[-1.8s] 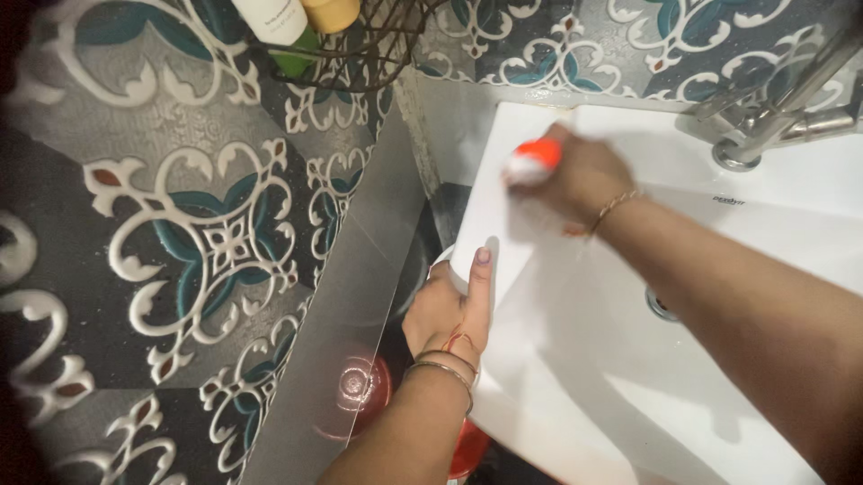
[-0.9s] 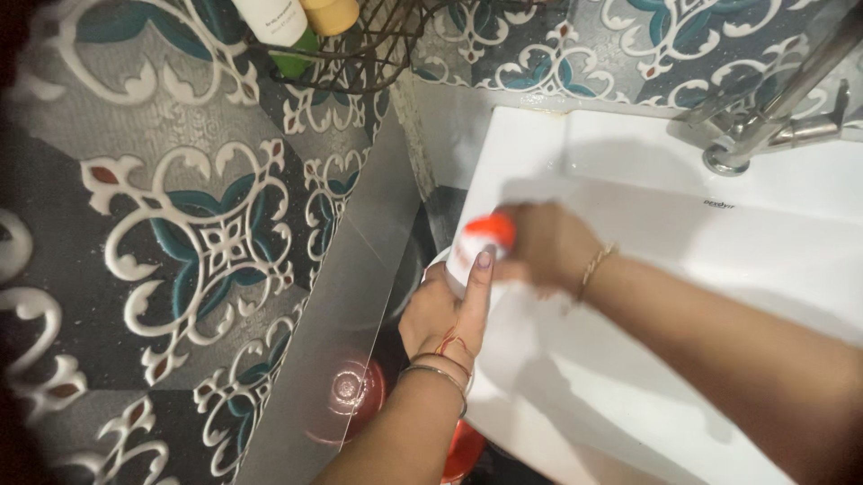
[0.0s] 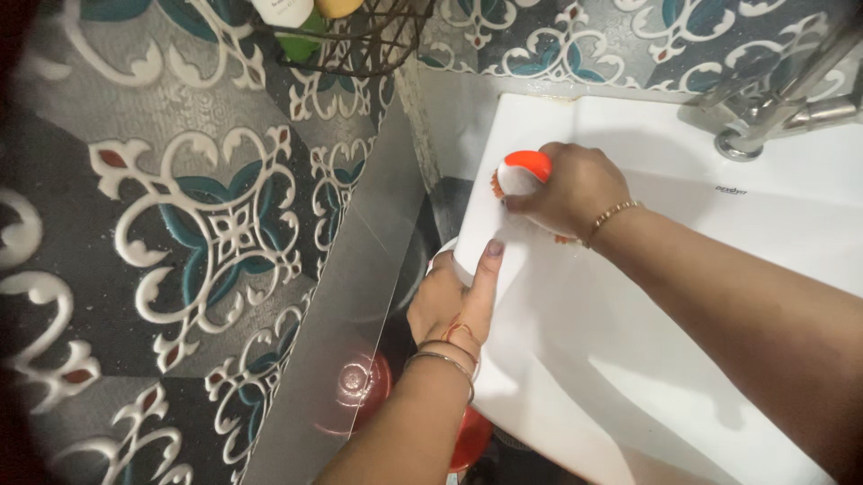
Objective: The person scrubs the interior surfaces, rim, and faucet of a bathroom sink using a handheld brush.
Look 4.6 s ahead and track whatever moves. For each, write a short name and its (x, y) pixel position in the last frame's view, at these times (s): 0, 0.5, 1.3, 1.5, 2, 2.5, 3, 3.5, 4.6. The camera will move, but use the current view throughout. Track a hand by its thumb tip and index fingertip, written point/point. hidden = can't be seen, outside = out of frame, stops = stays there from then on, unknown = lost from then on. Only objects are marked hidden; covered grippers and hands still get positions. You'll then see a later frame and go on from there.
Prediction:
orange and white scrub brush: (531, 183) (476, 327) (497, 363) (617, 405) (555, 378) (534, 384) (606, 418) (624, 470) (540, 409)
left hand: (502, 245)/(464, 253) (374, 261)/(421, 235) (420, 241)/(463, 246) (444, 245)/(464, 253) (493, 262)/(472, 275) (481, 264)/(470, 276) (483, 265)/(472, 278) (486, 268)/(474, 280) (469, 264)/(471, 276)
right hand: (504, 210)/(531, 185) (469, 364)/(483, 315) (502, 413)/(500, 356) (605, 447)/(599, 402) (544, 422)/(534, 370) (530, 432)/(521, 367) (605, 465)/(597, 412) outside/(611, 464) (549, 454)/(536, 391)

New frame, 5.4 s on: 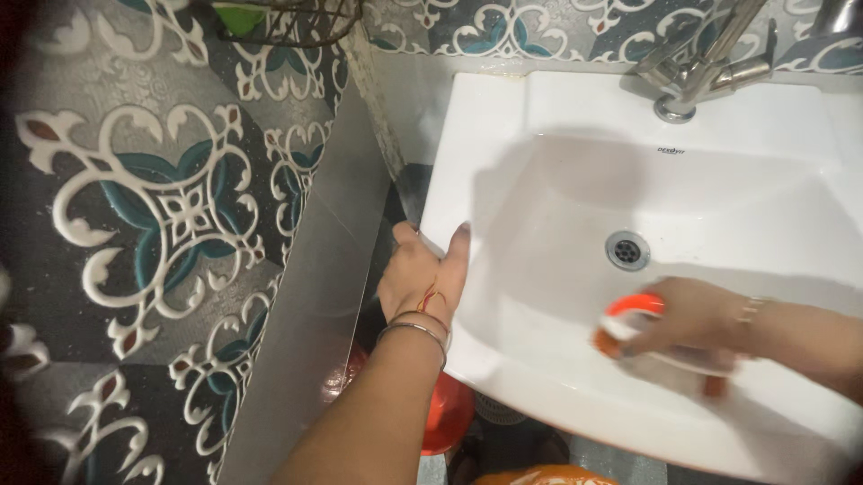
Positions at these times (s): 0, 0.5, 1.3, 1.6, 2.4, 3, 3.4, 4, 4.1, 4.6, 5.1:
orange and white scrub brush: (654, 337) (591, 345) (717, 367) (590, 347) (546, 339) (550, 339) (720, 375) (648, 336) (629, 320) (552, 271) (540, 276)
left hand: (468, 229)/(415, 238) (470, 229)/(419, 248) (467, 231)/(418, 254) (460, 232)/(415, 253) (451, 232)/(411, 254) stops
right hand: (626, 360)/(626, 319) (568, 366)/(567, 340) (697, 392)/(670, 346) (576, 372)/(565, 334) (533, 367)/(523, 338) (539, 365)/(533, 332) (700, 409)/(677, 364) (618, 358)/(609, 321) (608, 343)/(608, 305) (528, 291)/(537, 260) (511, 280)/(518, 250)

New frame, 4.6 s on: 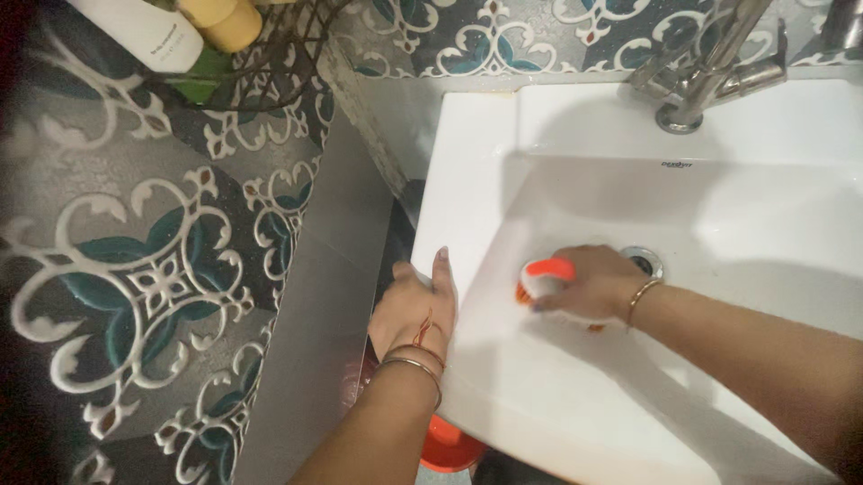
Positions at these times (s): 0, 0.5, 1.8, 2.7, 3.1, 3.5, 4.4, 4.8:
orange and white scrub brush: (557, 287) (543, 294) (509, 320) (575, 230) (543, 287) (553, 298) (694, 277) (567, 266)
right hand: (532, 311)/(541, 275) (512, 301)/(520, 266) (502, 353)/(500, 319) (545, 236)/(561, 223) (529, 315)/(522, 285) (536, 325)/(552, 310) (650, 302)/(667, 293) (551, 286)/(570, 271)

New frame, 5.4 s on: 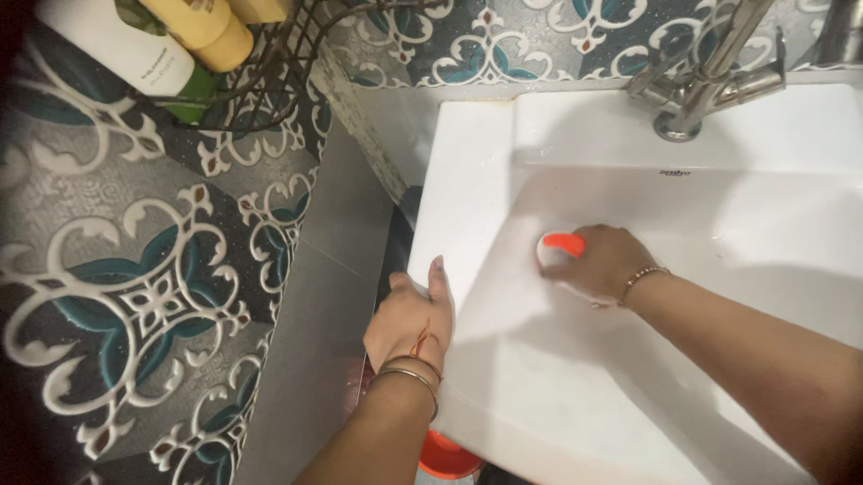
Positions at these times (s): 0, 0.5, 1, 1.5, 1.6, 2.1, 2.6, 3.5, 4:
orange and white scrub brush: (570, 259) (628, 241) (681, 252) (652, 309) (705, 267) (623, 346) (554, 285) (661, 314) (563, 330)
right hand: (552, 278)/(554, 267) (592, 250)/(605, 231) (645, 268)/(673, 271) (613, 330)/(643, 323) (673, 282)/(687, 286) (593, 360)/(601, 339) (546, 311)/(546, 286) (628, 333)/(667, 338) (551, 351)/(544, 322)

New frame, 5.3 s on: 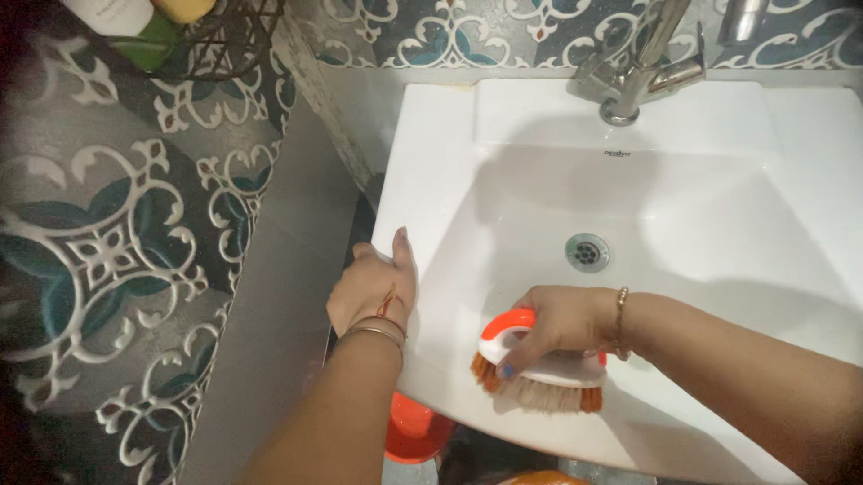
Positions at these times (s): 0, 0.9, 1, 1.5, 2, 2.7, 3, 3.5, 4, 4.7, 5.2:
orange and white scrub brush: (534, 358) (719, 377) (745, 374) (605, 356) (509, 344) (519, 349) (697, 380) (568, 371) (552, 229) (524, 265) (550, 229)
right hand: (514, 373)/(513, 363) (703, 403)/(674, 371) (709, 403)/(678, 364) (592, 374)/(587, 348) (502, 363)/(501, 346) (506, 371)/(502, 353) (679, 415)/(653, 388) (567, 405)/(540, 381) (517, 235)/(544, 232) (501, 288)/(515, 266) (516, 242)/(538, 240)

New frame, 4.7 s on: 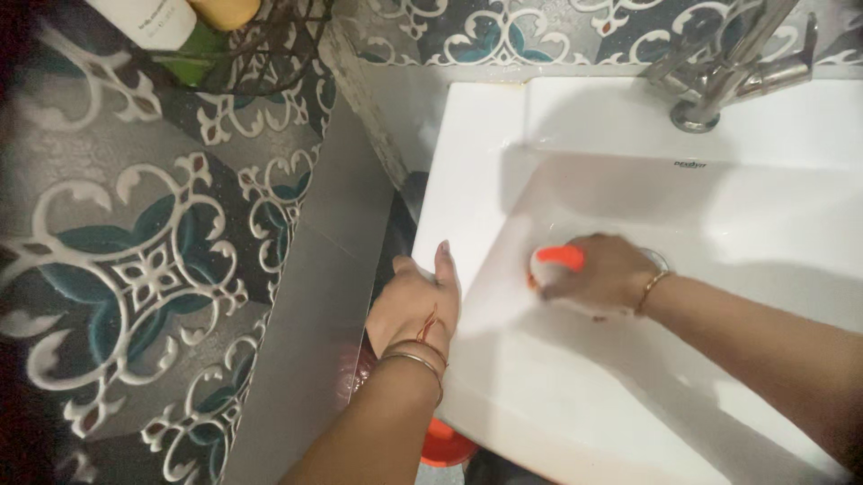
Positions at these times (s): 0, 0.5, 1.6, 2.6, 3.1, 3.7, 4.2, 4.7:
orange and white scrub brush: (565, 272) (595, 234) (565, 335) (519, 329) (543, 251) (606, 237) (613, 233) (713, 242)
right hand: (541, 296)/(553, 272) (558, 249)/(581, 245) (553, 350)/(542, 311) (512, 352)/(507, 316) (515, 278)/(522, 249) (591, 260)/(605, 244) (586, 260)/(593, 231) (682, 262)/(715, 249)

